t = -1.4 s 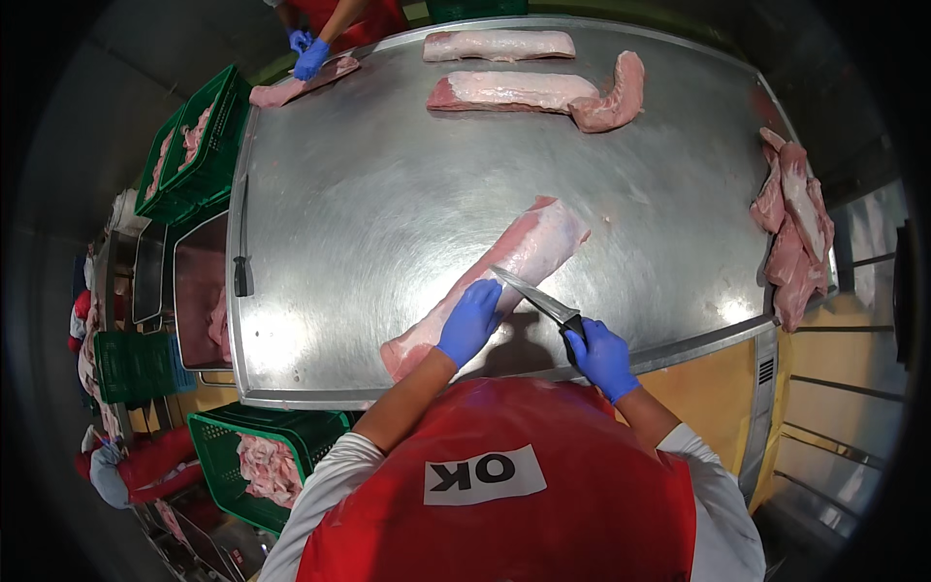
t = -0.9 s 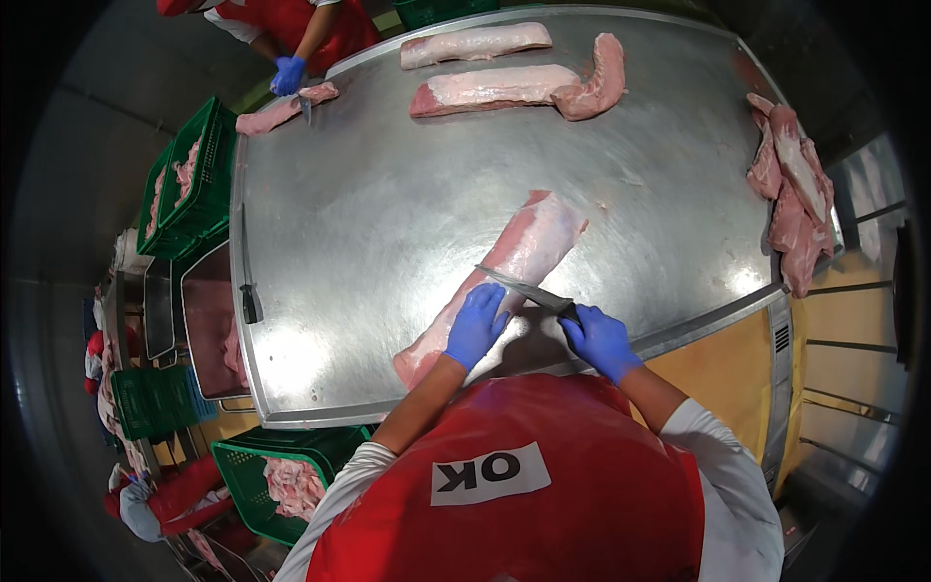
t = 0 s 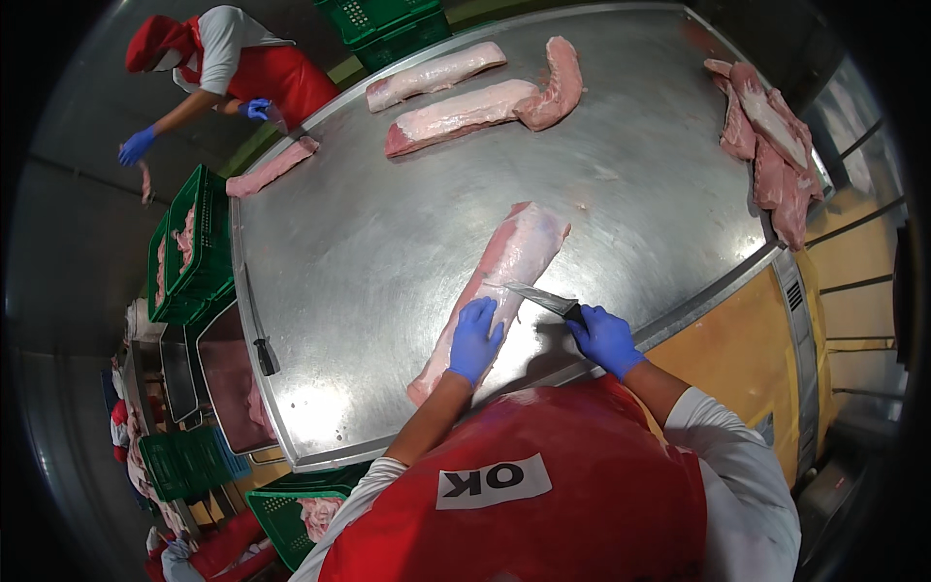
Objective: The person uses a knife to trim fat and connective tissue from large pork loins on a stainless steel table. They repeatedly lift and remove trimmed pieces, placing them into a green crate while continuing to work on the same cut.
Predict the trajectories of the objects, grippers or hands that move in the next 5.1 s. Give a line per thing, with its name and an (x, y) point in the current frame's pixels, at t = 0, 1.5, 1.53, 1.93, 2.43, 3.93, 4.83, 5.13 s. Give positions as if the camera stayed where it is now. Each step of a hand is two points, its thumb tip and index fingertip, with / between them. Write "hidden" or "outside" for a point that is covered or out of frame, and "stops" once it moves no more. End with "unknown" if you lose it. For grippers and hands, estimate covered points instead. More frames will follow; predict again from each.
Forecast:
large pork loin: (495, 292) (495, 286) (494, 285) (494, 289) (491, 288) (490, 289) (478, 304) (464, 277)
black-handled knife: (551, 303) (532, 263) (541, 267) (547, 263) (547, 266) (587, 257) (483, 194) (507, 215)
left hand: (501, 325)/(492, 302) (498, 322)/(491, 299) (499, 322)/(491, 299) (499, 322)/(491, 300) (519, 301)/(512, 265) (512, 261)/(500, 254) (453, 361)/(468, 362) (416, 315)/(415, 312)
right hand: (567, 323)/(577, 316) (555, 285)/(567, 280) (560, 288)/(572, 283) (570, 284)/(582, 278) (570, 290)/(582, 287) (609, 290)/(613, 297) (520, 218)/(522, 209) (541, 240)/(548, 237)

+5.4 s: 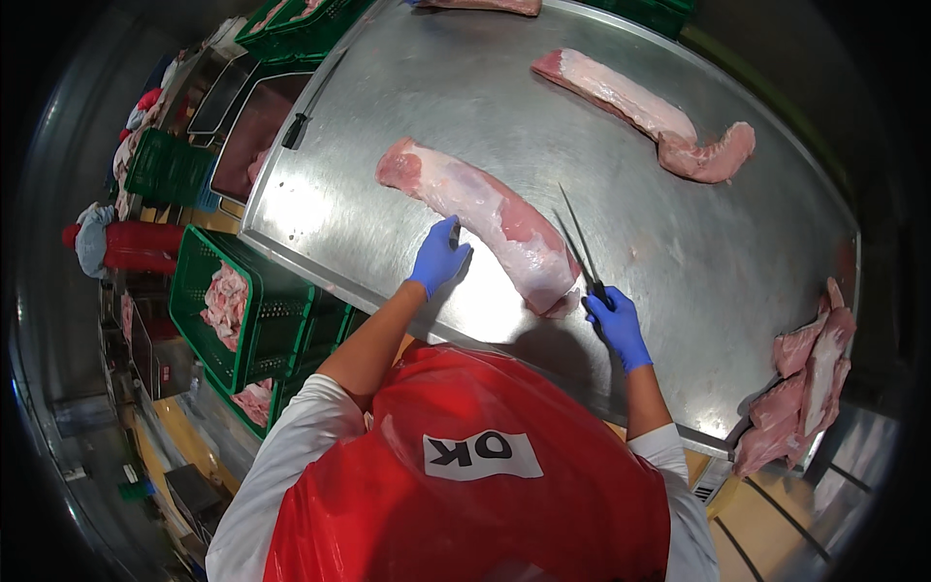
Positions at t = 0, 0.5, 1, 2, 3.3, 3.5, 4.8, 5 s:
large pork loin: (492, 214) (490, 219) (471, 244) (474, 251) (481, 246) (485, 245) (485, 242) (488, 251)
black-handled knife: (588, 258) (602, 294) (575, 292) (534, 278) (546, 258) (553, 250) (620, 283) (621, 346)
left hand: (464, 245)/(453, 214) (488, 243)/(511, 199) (494, 269)/(471, 226) (487, 278)/(503, 248) (487, 275)/(508, 243) (489, 275)/(509, 243) (500, 262)/(513, 238) (561, 256)/(576, 238)
right hand: (587, 296)/(590, 302) (596, 329)/(597, 342) (574, 336)/(577, 342) (528, 313)/(542, 320) (546, 299)/(551, 298) (551, 290)/(560, 293) (610, 317)/(608, 330) (602, 375)/(594, 383)

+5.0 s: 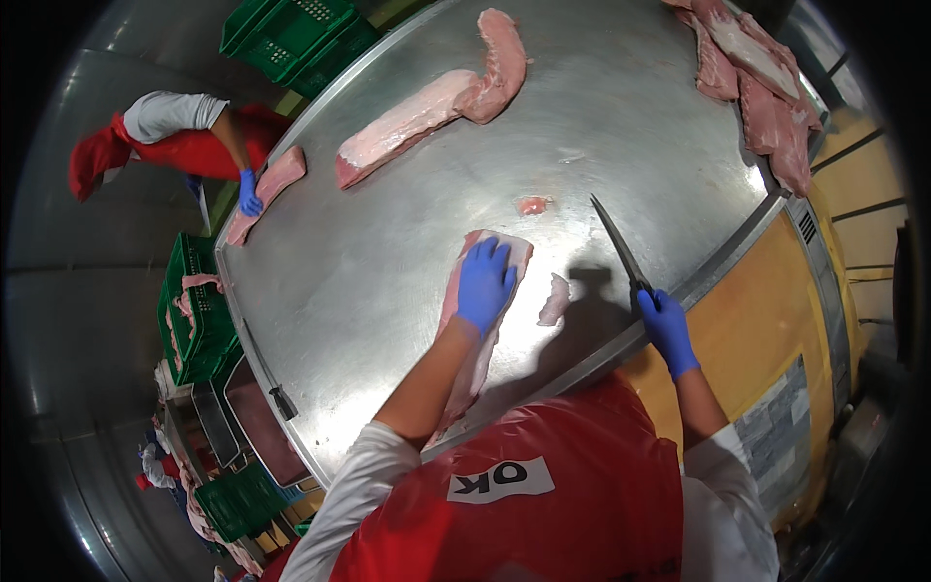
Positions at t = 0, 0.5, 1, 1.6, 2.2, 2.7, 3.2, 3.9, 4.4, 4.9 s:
large pork loin: (473, 327) (469, 323) (466, 340) stops
black-handled knife: (626, 258) (650, 290) (544, 251) (537, 292) (537, 336) (525, 300) (446, 307) (529, 269) (497, 290) (464, 312)
honing steel: (268, 372) (268, 372) (268, 372) (268, 372) (271, 372) (293, 376) (392, 373) (481, 367) (482, 400) (466, 376)
left hand: (513, 268)/(504, 245) (574, 326)/(574, 309) (454, 422)/(413, 408) (364, 387)/(344, 392) (297, 386)/(287, 385) (323, 373)/(327, 374) (437, 399)/(439, 395) (479, 402)/(477, 397) (480, 415)/(478, 413) (470, 405)/(466, 406)
right hand: (640, 292)/(644, 301) (654, 336)/(656, 341) (586, 290)/(592, 280) (575, 313)/(584, 299) (587, 378)/(594, 368) (571, 340)/(587, 331) (495, 328)/(496, 307) (585, 291)/(583, 275) (629, 281)/(629, 257) (547, 316)/(543, 293)

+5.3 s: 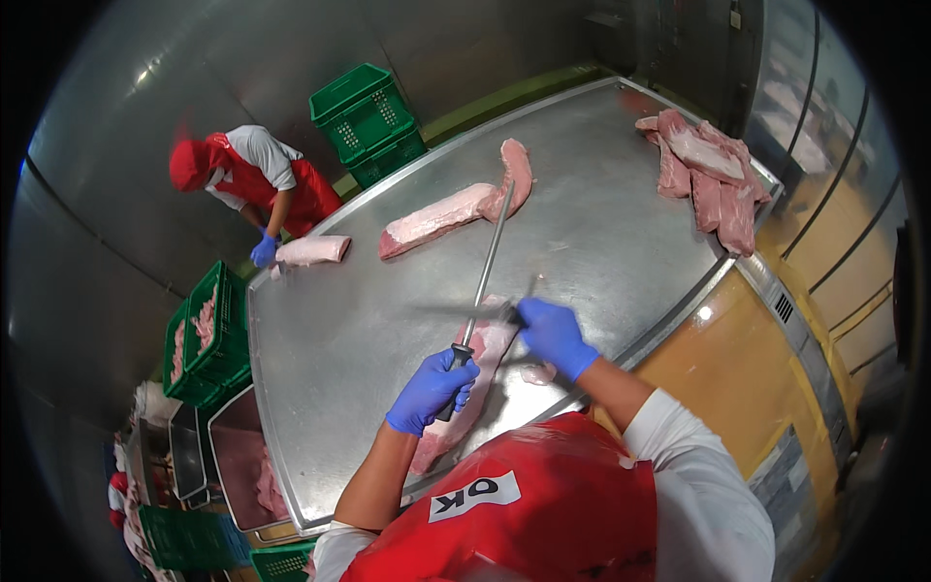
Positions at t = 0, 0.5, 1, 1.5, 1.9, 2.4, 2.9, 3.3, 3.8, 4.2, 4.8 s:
black-handled knife: (477, 311) (447, 293) (551, 268) (556, 261) (541, 250) (531, 209) (516, 155) (534, 227) (587, 259) (458, 264) (607, 290)
honing steel: (479, 295) (451, 263) (383, 270) (411, 229) (410, 223) (475, 258) (470, 270) (471, 250) (486, 218) (520, 223) (349, 410)
left hand: (470, 367)/(466, 371) (440, 334)/(430, 344) (348, 334)/(343, 328) (359, 299)/(357, 290) (361, 297)/(358, 290) (467, 340)/(452, 352) (443, 352)/(424, 359) (442, 343)/(423, 349) (464, 316)/(446, 325) (507, 319)/(496, 327) (379, 428)/(384, 436)
right hand: (537, 315)/(538, 303) (506, 313)/(505, 297) (573, 292)/(578, 289) (557, 259)/(567, 254) (563, 234)/(567, 228) (551, 238)/(548, 234) (502, 229)/(524, 246) (555, 272)/(570, 279) (595, 254)/(601, 252) (514, 253)/(511, 240) (627, 308)/(637, 313)

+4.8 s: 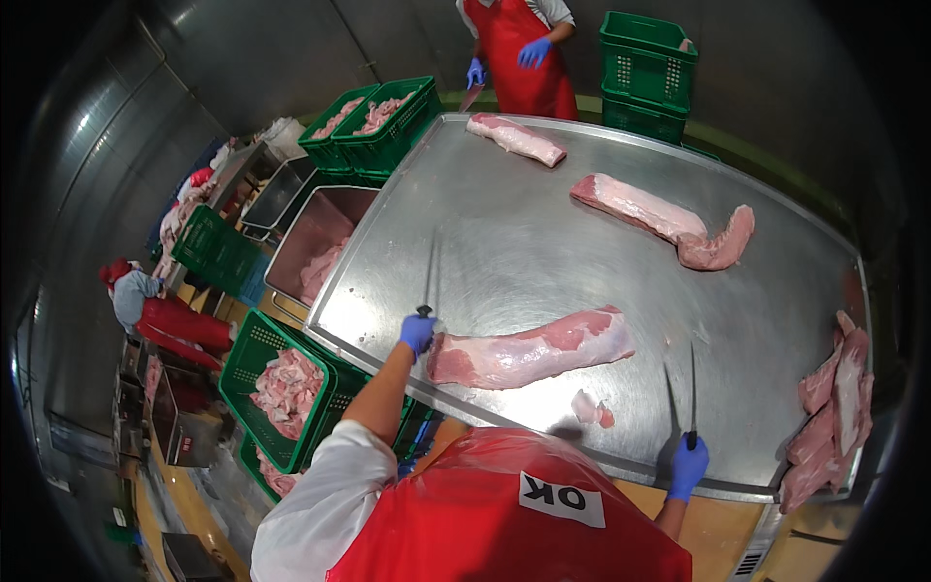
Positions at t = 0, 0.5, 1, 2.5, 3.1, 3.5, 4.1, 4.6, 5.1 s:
black-handled knife: (692, 403) (633, 411) (583, 396) (580, 340) (608, 369) (607, 352) (604, 335) (611, 333) (633, 353)
honing steel: (428, 287) (377, 250) (364, 242) stops
left hand: (438, 317)/(435, 326) (377, 276)/(374, 279) (356, 264)/(348, 261) (537, 372)/(549, 358) stops
right hand: (688, 433)/(689, 444) (628, 446)/(634, 459) (583, 427)/(598, 434) (585, 374)/(594, 382) (606, 394)/(614, 400) (607, 381)/(616, 385) (609, 360)/(614, 370) (616, 357)/(622, 364) (636, 372)/(636, 383)

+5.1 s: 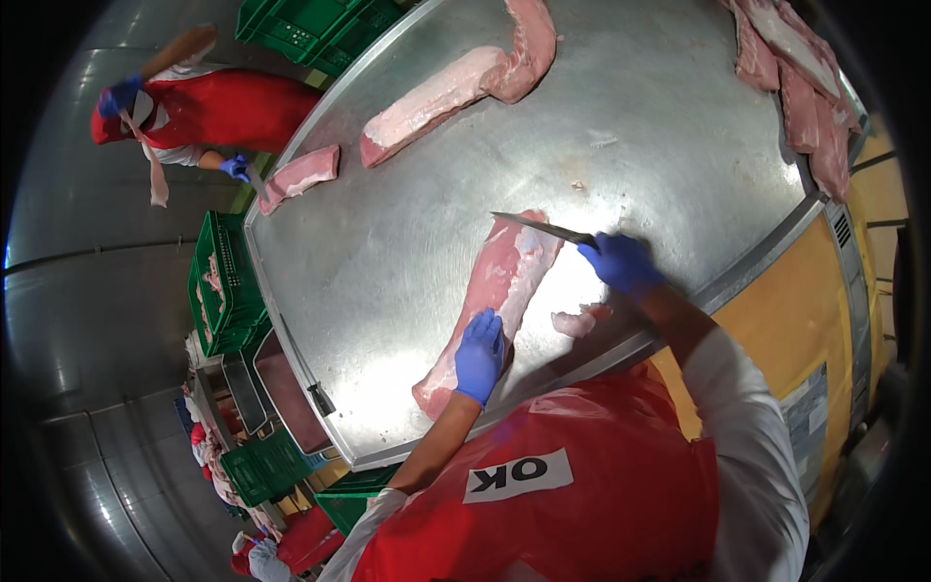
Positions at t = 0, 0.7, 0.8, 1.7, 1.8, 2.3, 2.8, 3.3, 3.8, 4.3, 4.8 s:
large pork loin: (487, 311) (476, 290) (465, 286) (452, 287) (452, 287) (449, 287) (452, 282) (461, 323) (457, 325) (458, 330) (456, 332)
black-handled knife: (559, 231) (635, 268) (634, 266) (680, 253) (651, 251) (549, 240) (546, 277) (520, 302) (483, 289) (487, 287) (492, 293)
left hand: (500, 335)/(498, 320) (450, 342)/(430, 307) (438, 329)/(421, 297) (567, 314)/(562, 311) (553, 328)/(548, 322) (427, 337)/(404, 332) (455, 312)/(417, 273) (481, 347)/(436, 326) stops
right hand: (580, 247)/(592, 249) (663, 299)/(672, 300) (663, 298)/(674, 300) (697, 299)/(698, 305) (681, 287)/(682, 285) (586, 260)/(601, 261) (579, 297)/(588, 307) (553, 318)/(561, 321) (512, 304)/(528, 306) (515, 301)/(533, 309) (521, 307)/(537, 315)

